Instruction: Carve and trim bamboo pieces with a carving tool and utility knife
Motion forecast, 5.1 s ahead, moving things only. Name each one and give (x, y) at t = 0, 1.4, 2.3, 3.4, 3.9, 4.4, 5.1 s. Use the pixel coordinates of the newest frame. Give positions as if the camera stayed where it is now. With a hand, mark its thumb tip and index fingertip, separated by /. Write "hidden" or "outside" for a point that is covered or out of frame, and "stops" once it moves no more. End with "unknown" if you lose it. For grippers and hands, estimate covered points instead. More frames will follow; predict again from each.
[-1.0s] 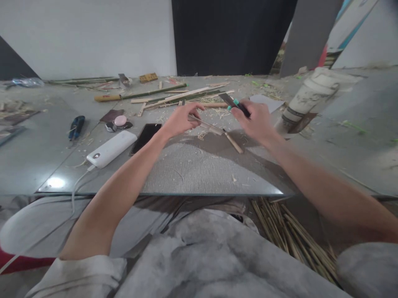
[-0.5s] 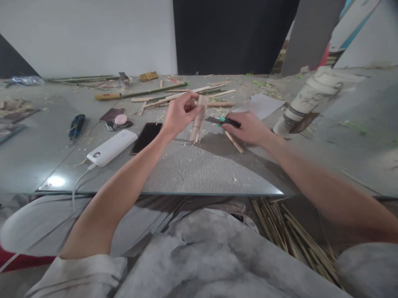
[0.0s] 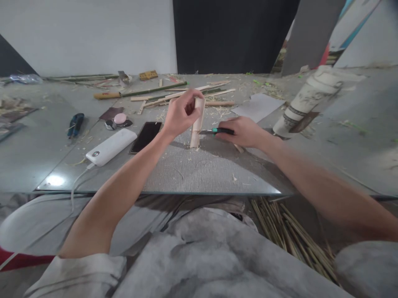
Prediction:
short pale bamboo piece: (197, 123) (199, 120) (199, 119) (186, 106) (186, 104) (192, 109) (198, 105)
black and teal utility knife: (220, 131) (219, 129) (217, 136) (217, 138) (216, 137) (216, 137) (235, 107)
left hand: (200, 104)/(202, 102) (203, 100)/(202, 102) (203, 101)/(201, 102) (183, 86)/(181, 80) (181, 87)/(177, 89) (192, 94)/(184, 97) (196, 106)/(192, 98)
right hand: (215, 134)/(220, 137) (215, 133)/(220, 136) (213, 140)/(221, 143) (215, 141)/(222, 144) (214, 140)/(218, 142) (213, 140)/(219, 142) (226, 107)/(229, 119)

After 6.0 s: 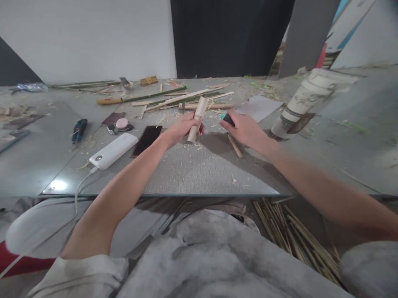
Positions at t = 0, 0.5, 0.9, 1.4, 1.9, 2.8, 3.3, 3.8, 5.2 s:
black and teal utility knife: (226, 118) (219, 122) (223, 117) (218, 125) (218, 126) (219, 124) (219, 123) (219, 123) (244, 97)
left hand: (202, 125)/(200, 121) (208, 119)/(207, 120) (208, 119)/(205, 120) (204, 116)/(201, 116) (205, 118)/(202, 118) (204, 121)/(199, 125) (204, 126)/(202, 129) (208, 123)/(200, 132) (213, 120)/(207, 134)
right hand: (218, 121)/(223, 124) (217, 127)/(218, 127) (222, 121)/(222, 121) (216, 130)/(217, 128) (215, 130)/(217, 130) (216, 129)/(217, 129) (216, 127)/(217, 127) (216, 127)/(216, 126) (239, 101)/(240, 102)

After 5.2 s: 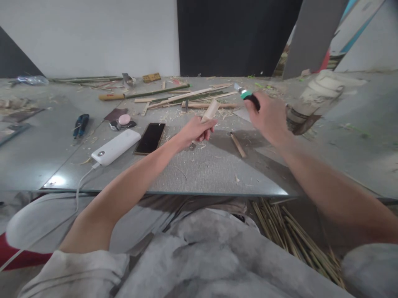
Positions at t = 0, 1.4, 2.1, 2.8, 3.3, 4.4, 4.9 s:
short pale bamboo piece: (206, 118) (204, 113) (202, 117) (206, 113) (207, 121) (195, 115) (199, 116)
black and teal utility knife: (249, 97) (228, 115) (223, 120) (230, 114) (260, 100) (230, 117) (228, 120)
left hand: (217, 119)/(210, 133) (213, 117)/(209, 127) (215, 122)/(211, 125) (215, 117)/(210, 127) (217, 125)/(210, 134) (202, 97)/(200, 116) (197, 90)/(205, 120)
right hand: (243, 101)/(244, 102) (226, 116)/(225, 112) (219, 124)/(220, 123) (224, 117)/(225, 113) (251, 96)/(253, 105) (225, 119)/(234, 125) (222, 122)/(231, 128)

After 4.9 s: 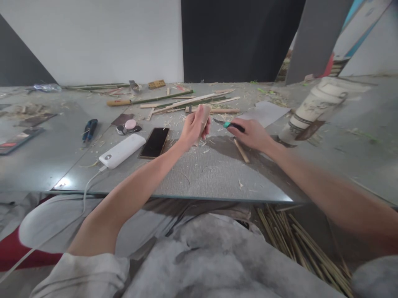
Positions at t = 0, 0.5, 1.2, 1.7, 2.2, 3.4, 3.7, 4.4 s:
left hand: (201, 98)/(209, 125) (197, 97)/(209, 122) (207, 115)/(209, 119) (207, 120)/(211, 121) (207, 117)/(212, 119) (225, 127)/(215, 126) (232, 128)/(214, 127) (232, 126)/(209, 128)
right hand: (226, 128)/(234, 133) (226, 127)/(234, 132) (228, 125)/(233, 131) (227, 121)/(234, 131) (226, 121)/(235, 131) (229, 127)/(226, 123) (229, 126)/(227, 123) (227, 128)/(224, 122)

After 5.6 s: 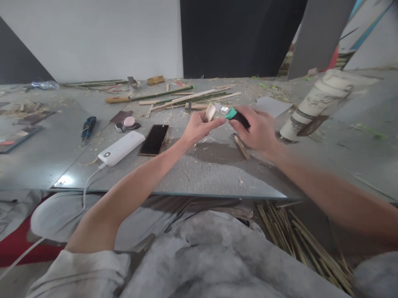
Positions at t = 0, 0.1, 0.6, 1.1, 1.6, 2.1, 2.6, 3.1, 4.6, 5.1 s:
black and teal utility knife: (234, 115) (234, 118) (233, 120) (233, 119) (233, 119) (232, 123) (232, 122) (238, 112) (231, 124) (234, 119)
left hand: (233, 116)/(207, 124) (234, 120)/(209, 125) (235, 123)/(211, 126) (235, 121)/(205, 129) (233, 119)/(207, 127) (233, 127)/(211, 128) (234, 127)/(208, 129) (236, 116)/(209, 128) unknown
right hand: (229, 121)/(227, 113) (227, 123)/(226, 118) (227, 125)/(226, 122) (228, 123)/(227, 116) (226, 125)/(227, 123) (226, 128)/(229, 127) (226, 128)/(227, 126) (229, 117)/(230, 114) (225, 130)/(227, 129) (227, 123)/(227, 118)

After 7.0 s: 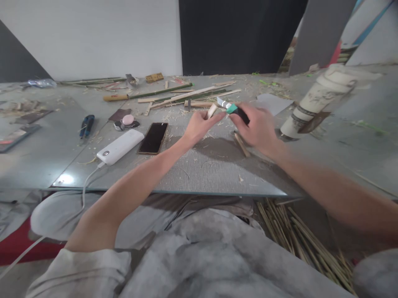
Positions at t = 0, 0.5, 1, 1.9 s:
black and teal utility knife: (235, 110) (232, 113) (232, 114) (230, 117)
right hand: (228, 115)/(227, 112) (227, 116)/(223, 113) (226, 118)/(225, 120) (223, 120)/(226, 123)

